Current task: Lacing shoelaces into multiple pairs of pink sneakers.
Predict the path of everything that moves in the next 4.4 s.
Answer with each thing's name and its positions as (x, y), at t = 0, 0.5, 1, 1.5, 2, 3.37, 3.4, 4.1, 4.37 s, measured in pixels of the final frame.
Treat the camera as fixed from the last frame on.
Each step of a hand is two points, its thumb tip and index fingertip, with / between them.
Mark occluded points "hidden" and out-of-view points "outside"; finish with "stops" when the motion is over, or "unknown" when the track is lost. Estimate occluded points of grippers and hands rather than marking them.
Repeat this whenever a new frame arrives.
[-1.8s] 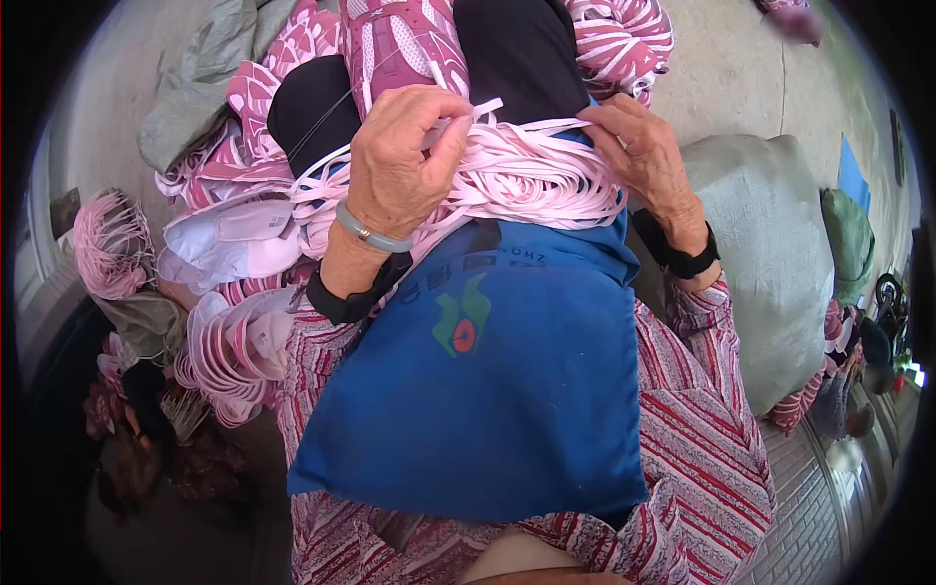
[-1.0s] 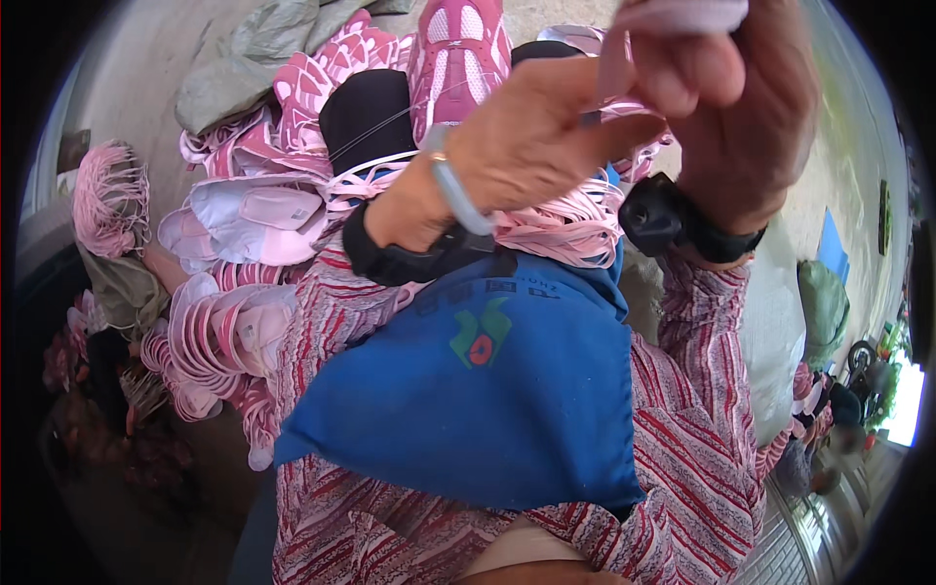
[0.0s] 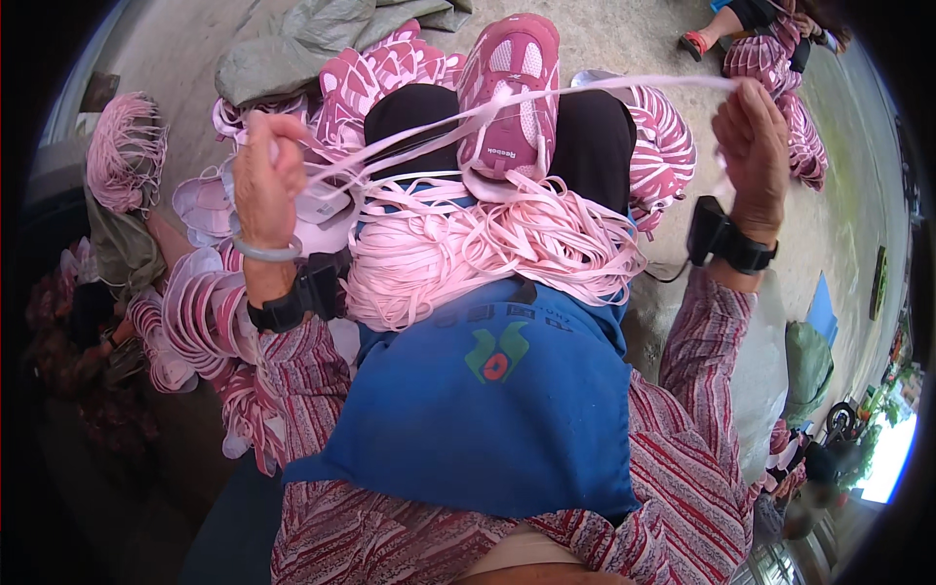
pink shoelace: (512, 99) (449, 136) (528, 113) (490, 128) (478, 131) (491, 147) (490, 146) (508, 148) (508, 147)
left hand: (264, 108)/(310, 124) (283, 177)/(289, 178) (479, 115)/(452, 120) (415, 95)/(419, 92) (489, 172)/(496, 187) (445, 76)/(457, 70) (450, 73)/(460, 71) (513, 89)/(496, 96) (511, 91)/(499, 97)
right hand: (746, 83)/(729, 95) (626, 83)/(610, 92) (616, 140)/(604, 160) (581, 174)/(577, 158) (566, 114)/(559, 113) (583, 144)/(582, 132) (584, 144)/(583, 132) (548, 97)/(557, 93) (548, 91)/(558, 92)

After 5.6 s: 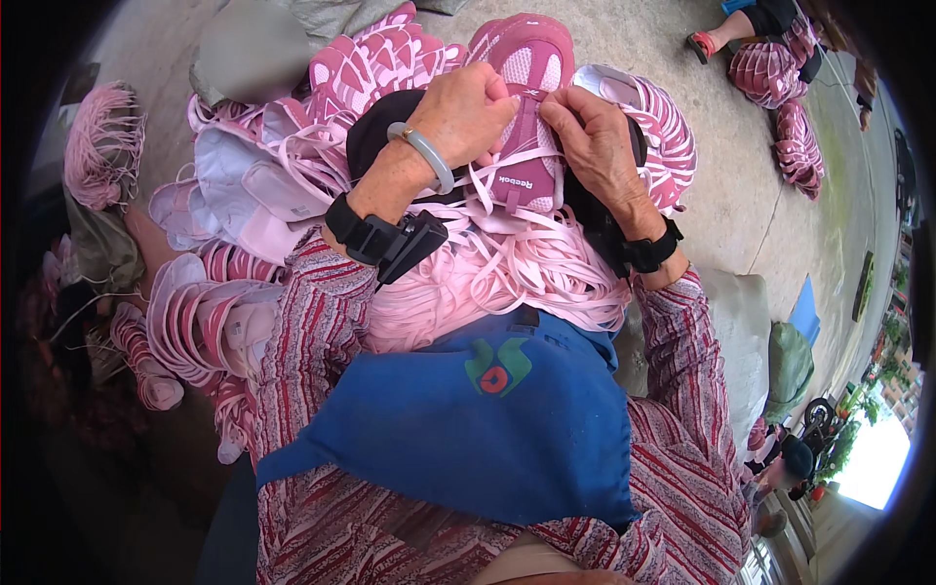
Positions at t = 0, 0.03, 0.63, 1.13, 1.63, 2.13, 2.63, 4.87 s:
pink shoelace: (512, 158) (513, 157) (509, 154) (512, 151) (530, 147) (497, 155) (459, 137) hidden
pink Reebok sneaker upper: (526, 117) (525, 118) (520, 123) (522, 124) (534, 118) (517, 103) (520, 81) (516, 120)
left hand: (518, 103)/(500, 109) (518, 104)/(500, 110) (507, 110)/(501, 110) (509, 96)/(502, 78) (525, 103)/(534, 95) (485, 103)/(479, 100) (432, 98)/(446, 87) unknown
right hand: (543, 109)/(547, 111) (541, 109)/(546, 110) (542, 112)/(542, 102) (558, 104)/(557, 88) (567, 112)/(569, 93) (506, 111)/(508, 103) (485, 121)/(465, 118) (587, 110)/(592, 95)

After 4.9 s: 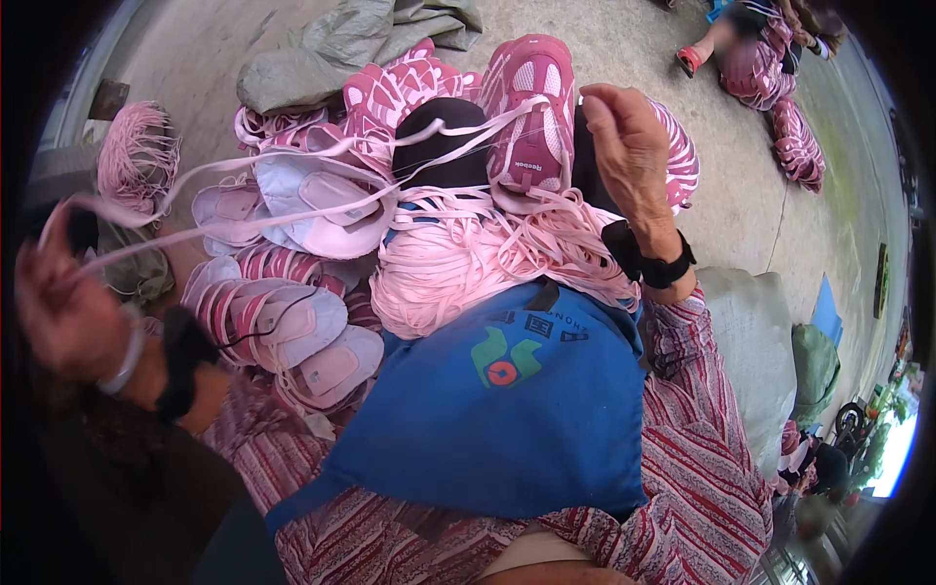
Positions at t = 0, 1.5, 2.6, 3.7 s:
pink shoelace: hidden (490, 116) (515, 107) (521, 102)
right hand: (583, 105)/(586, 93) (789, 161)/(790, 136) (587, 89)/(581, 82) (575, 108)/(580, 107)

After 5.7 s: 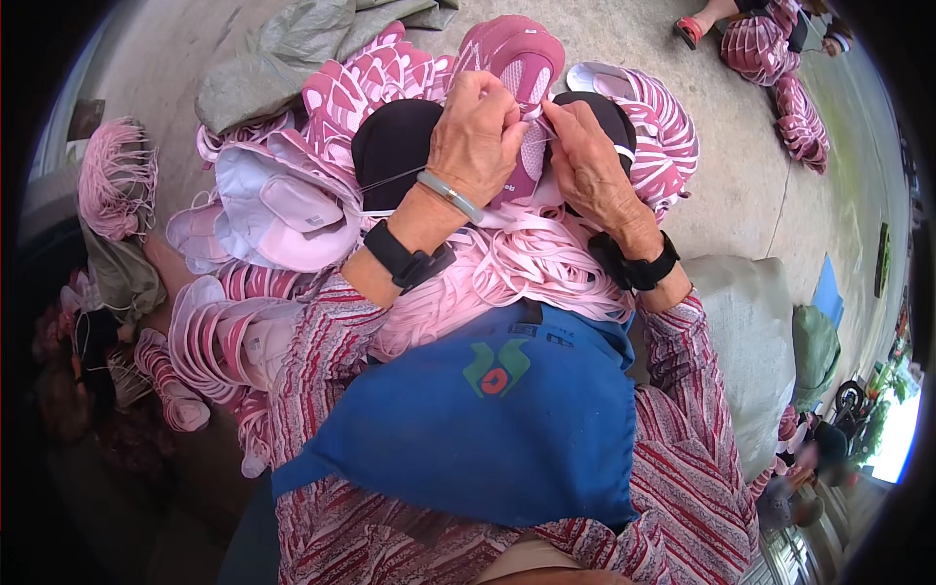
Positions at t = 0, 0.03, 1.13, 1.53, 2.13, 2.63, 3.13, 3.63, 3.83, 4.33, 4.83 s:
pink shoelace: (532, 113) (531, 113) (534, 117) (539, 111) (531, 111) (503, 93) (497, 96) (497, 94) (496, 101) (503, 103) (508, 160)
pink Reebok sneaker upper: (524, 111) (523, 111) (528, 112) (531, 105) (516, 102) (508, 104) (502, 115) (499, 113) (498, 113) (499, 113) (514, 139)
left hand: (521, 121)/(509, 114) (521, 119)/(510, 114) (527, 138)/(511, 127) (530, 124)/(519, 120) (485, 129)/(485, 92) (480, 102)/(485, 75) (475, 102)/(489, 85) (474, 102)/(491, 82) (474, 104)/(490, 86) (477, 108)/(471, 94) (539, 194)/(545, 213)
right hand: (563, 140)/(544, 101) (564, 141)/(545, 101) (564, 154)/(548, 119) (557, 148)/(547, 113) (493, 218)/(499, 207) (507, 110)/(526, 118) (505, 107)/(528, 114) (501, 105)/(524, 113) (497, 119)/(521, 123) (519, 161)/(536, 180) (598, 211)/(577, 260)

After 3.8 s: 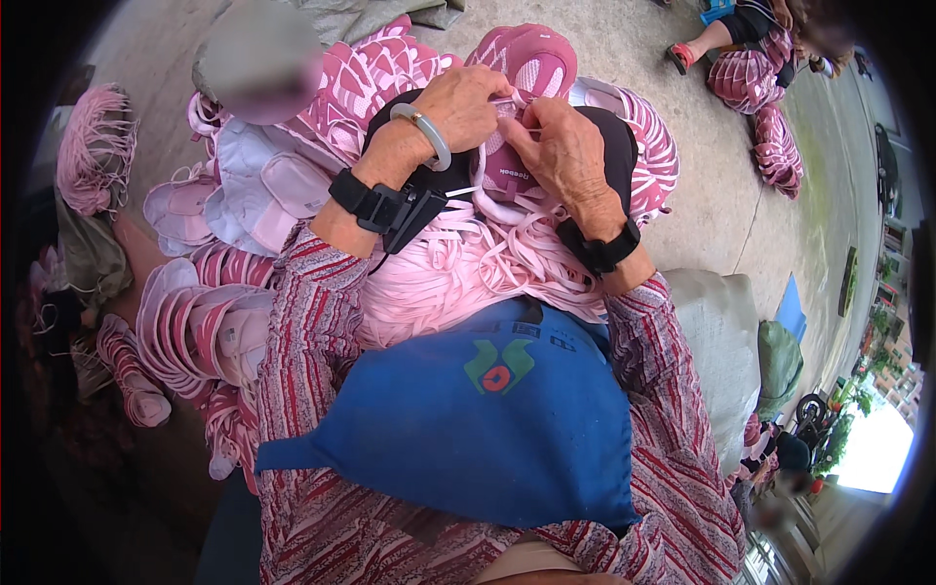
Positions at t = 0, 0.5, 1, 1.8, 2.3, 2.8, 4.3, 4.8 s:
pink shoelace: (510, 102) (528, 104) (536, 159) (667, 252) (537, 275) (509, 271) (520, 114) (532, 115)
pink Reebok sneaker upper: (515, 114) (526, 113) (539, 134) stops
left hand: (489, 102)/(505, 88) (497, 106)/(493, 91) (559, 194)/(558, 214) (507, 167)/(517, 194) (507, 141)/(513, 146) (507, 184)/(509, 182) (89, 313)/(91, 313) (62, 326)/(63, 299)
right hand: (511, 120)/(532, 127) (540, 162)/(551, 182) (620, 215)/(593, 260) (739, 482)/(699, 504) (576, 470)/(547, 451) (583, 416)/(563, 376) (683, 147)/(678, 141) (695, 121)/(689, 114)

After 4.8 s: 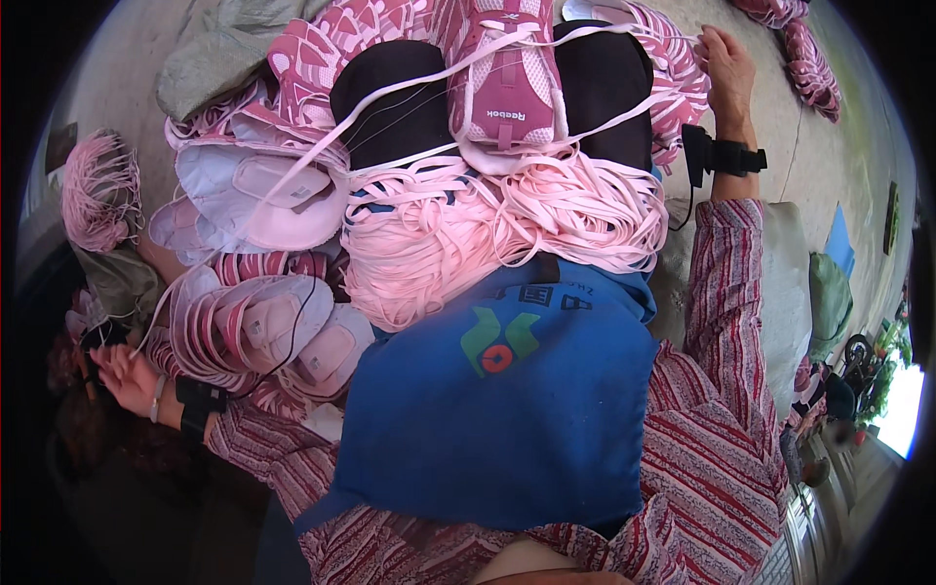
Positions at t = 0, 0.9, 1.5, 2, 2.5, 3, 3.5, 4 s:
pink shoelace: (497, 44) (497, 41) (497, 40) (503, 25) stops
left hand: (102, 370)/(96, 348) (438, 54)/(430, 43) (455, 48)/(447, 47) (456, 35)/(453, 41) (458, 23)/(454, 34) (455, 27)/(453, 37) (468, 31)/(461, 37) (467, 29)/(457, 34)
right hand: (716, 30)/(708, 24) (639, 97)/(636, 80) (588, 55)/(583, 33) (561, 7)/(570, 1) (593, 73)/(583, 64) (601, 90)/(598, 80) (568, 51)/(572, 42) (558, 43)/(570, 44)

